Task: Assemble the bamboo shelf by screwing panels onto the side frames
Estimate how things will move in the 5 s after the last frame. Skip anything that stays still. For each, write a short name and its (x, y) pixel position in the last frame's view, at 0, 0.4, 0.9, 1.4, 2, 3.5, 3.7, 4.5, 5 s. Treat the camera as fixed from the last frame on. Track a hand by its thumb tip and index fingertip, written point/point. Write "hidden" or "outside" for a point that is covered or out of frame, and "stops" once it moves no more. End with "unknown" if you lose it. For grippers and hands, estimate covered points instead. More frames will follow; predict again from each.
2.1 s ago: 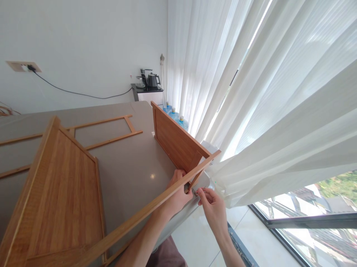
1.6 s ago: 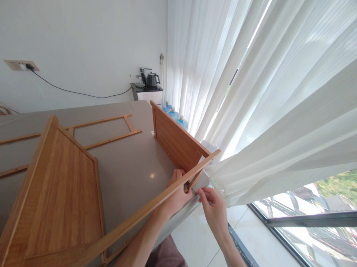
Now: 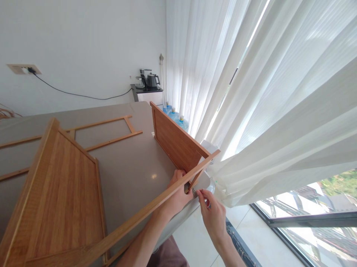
right hand: (199, 194)/(198, 194) (198, 191)/(198, 192) (200, 191)/(201, 193) (197, 193)/(197, 193) (198, 192)/(199, 194) (199, 194)/(199, 196) (198, 192)/(198, 193) (200, 185)/(199, 191) (201, 185)/(201, 190)

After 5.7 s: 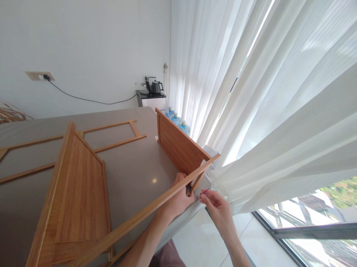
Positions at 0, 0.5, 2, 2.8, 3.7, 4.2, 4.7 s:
left hand: (189, 193)/(189, 183) (190, 193)/(188, 182) (190, 193)/(189, 183) (195, 186)/(191, 179) (193, 189)/(190, 181) (191, 193)/(189, 184) (190, 193)/(188, 184)

